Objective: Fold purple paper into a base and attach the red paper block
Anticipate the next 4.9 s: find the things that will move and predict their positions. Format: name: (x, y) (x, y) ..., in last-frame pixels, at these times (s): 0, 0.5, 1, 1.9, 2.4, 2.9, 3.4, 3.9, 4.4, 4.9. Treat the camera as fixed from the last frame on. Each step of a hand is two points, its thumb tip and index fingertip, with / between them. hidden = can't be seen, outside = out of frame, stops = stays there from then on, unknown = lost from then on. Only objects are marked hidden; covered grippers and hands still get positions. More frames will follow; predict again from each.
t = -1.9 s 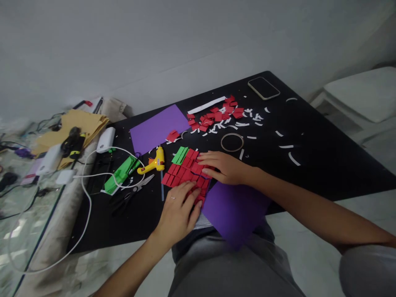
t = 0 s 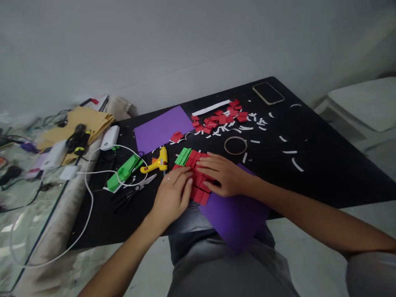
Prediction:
red and green paper block with purple base: (193, 175) (196, 174) (196, 174) (198, 174) (195, 168) (196, 167) (196, 167) (196, 166) (195, 163) (195, 163)
left hand: (190, 181)/(196, 174) (193, 175)/(198, 169) (192, 172)/(194, 170) (194, 174)/(195, 158) (195, 175)/(195, 158) (197, 176)/(195, 158) (198, 179)/(194, 158) (200, 191)/(198, 167) (195, 180)/(197, 166) (192, 176)/(196, 168)
right hand: (204, 182)/(194, 173) (202, 179)/(197, 178) (200, 183)/(193, 165) (202, 195)/(195, 182) (212, 176)/(199, 175) (199, 192)/(196, 174) (203, 185)/(199, 179) (203, 185)/(197, 178) (201, 179)/(197, 175) (201, 178)/(197, 173)

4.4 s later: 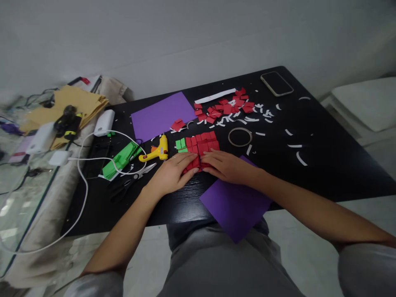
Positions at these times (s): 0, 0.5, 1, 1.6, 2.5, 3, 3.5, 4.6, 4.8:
red and green paper block with purple base: (198, 153) (198, 153) (197, 151) (197, 150) (204, 155) (207, 156) (203, 156) (205, 164) (205, 164)
left hand: (197, 170)/(199, 156) (195, 167)/(199, 158) (197, 167)/(198, 156) (196, 163)/(198, 154) (206, 190)/(213, 167) (202, 171)/(206, 160) (187, 154)/(173, 135) (201, 163)/(199, 157) (201, 163)/(200, 158)
right hand: (204, 169)/(198, 165) (203, 169)/(199, 164) (205, 163)/(199, 160) (206, 164)/(200, 158) (224, 144)/(216, 135) (212, 155)/(219, 135) (210, 153)/(212, 143) (206, 163)/(209, 153) (207, 162)/(209, 155)

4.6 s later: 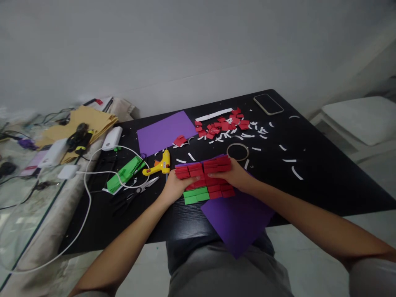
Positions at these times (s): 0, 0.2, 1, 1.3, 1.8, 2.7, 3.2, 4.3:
red and green paper block with purple base: (205, 178) (205, 178) (206, 177) (206, 176) (205, 177) (201, 171) (201, 170) (203, 173)
left hand: (202, 177)/(200, 172) (202, 177)/(200, 172) (202, 175)/(199, 171) (204, 175)/(201, 170) (198, 177)/(197, 172) (193, 170)/(192, 163) (191, 168)/(192, 162) (195, 173)/(194, 165)
right hand: (207, 177)/(209, 167) (207, 176)/(209, 169) (205, 175)/(209, 167) (205, 173)/(212, 162) (208, 175)/(208, 165) (214, 170)/(209, 160) (215, 170)/(208, 159) (213, 176)/(209, 162)

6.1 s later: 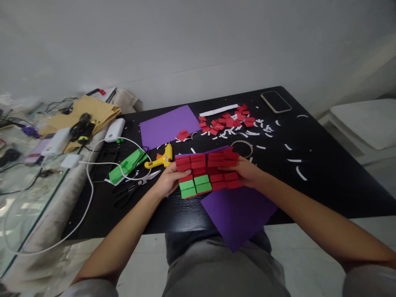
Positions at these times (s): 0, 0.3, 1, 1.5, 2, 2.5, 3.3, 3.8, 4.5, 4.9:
red and green paper block with purple base: (207, 172) (209, 171) (206, 170) (205, 166) (204, 162) (205, 160) (205, 163) (210, 156) (207, 155) (208, 153)
left hand: (193, 171)/(195, 165) (189, 170)/(191, 163) (188, 167)/(194, 166) (193, 169)/(191, 155) (195, 171)/(190, 152) (198, 176)/(195, 165) (217, 178)/(212, 166) (212, 171)/(206, 159) (205, 162)/(195, 148) (208, 172)/(204, 151)
right hand: (217, 169)/(215, 161) (222, 167)/(218, 161) (225, 154)/(215, 157) (219, 161)/(212, 153) (218, 165)/(214, 146) (221, 153)/(218, 145) (203, 161)/(202, 142) (216, 138)/(214, 143) (204, 156)/(206, 151) (204, 155)/(212, 145)

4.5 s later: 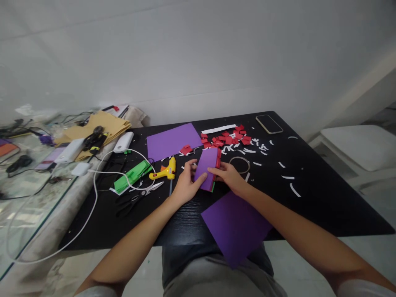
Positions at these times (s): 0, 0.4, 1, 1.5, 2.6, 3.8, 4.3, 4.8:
red and green paper block with purple base: (209, 168) (210, 167) (207, 167) (211, 176) (212, 179) (214, 182) (213, 182) (211, 179)
small red folded paper piece: hidden hidden hidden (231, 140) (225, 156) (230, 157) (234, 152) (230, 153)
left hand: (207, 175)/(198, 162) (209, 185)/(206, 165) (205, 178)/(202, 163) (192, 175)/(197, 165) (198, 174)/(196, 165) (199, 176)/(197, 170) (197, 174)/(195, 169) (194, 173)/(193, 167)
right hand: (206, 169)/(208, 165) (206, 169)/(213, 160) (212, 161)/(212, 159) (231, 144)/(226, 137) (226, 160)/(223, 152) (229, 157)/(226, 156) (230, 149)/(233, 156) (227, 152)/(226, 154)

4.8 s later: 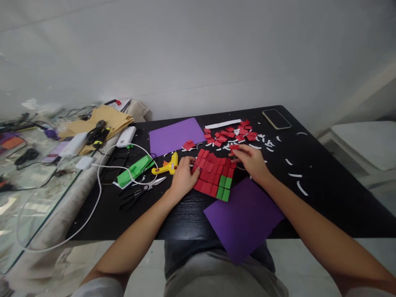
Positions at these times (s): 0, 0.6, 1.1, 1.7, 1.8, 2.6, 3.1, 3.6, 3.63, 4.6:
red and green paper block with purple base: (213, 175) (212, 173) (211, 175) (210, 176) (210, 175) (203, 177) stops
long white paper strip: (223, 124) (223, 124) (221, 124) (221, 117) (218, 120) (196, 166) (200, 169) (204, 173) (206, 174) (218, 193)
left hand: (197, 168)/(196, 163) (195, 168)/(195, 161) (196, 168)/(196, 162) (197, 169)/(197, 163) (197, 168)/(196, 163) (198, 163)/(197, 156) (201, 162)/(197, 169) (187, 151)/(186, 164) (186, 151)/(185, 164) (206, 164)/(202, 174)
right hand: (231, 148)/(230, 150) (244, 148)/(244, 143) (227, 130)/(227, 129) (228, 123)/(226, 122) (226, 127)/(224, 122) (205, 170)/(206, 167) (207, 171)/(205, 172) (213, 176)/(216, 185) (215, 177)/(218, 187) (218, 183)/(220, 187)

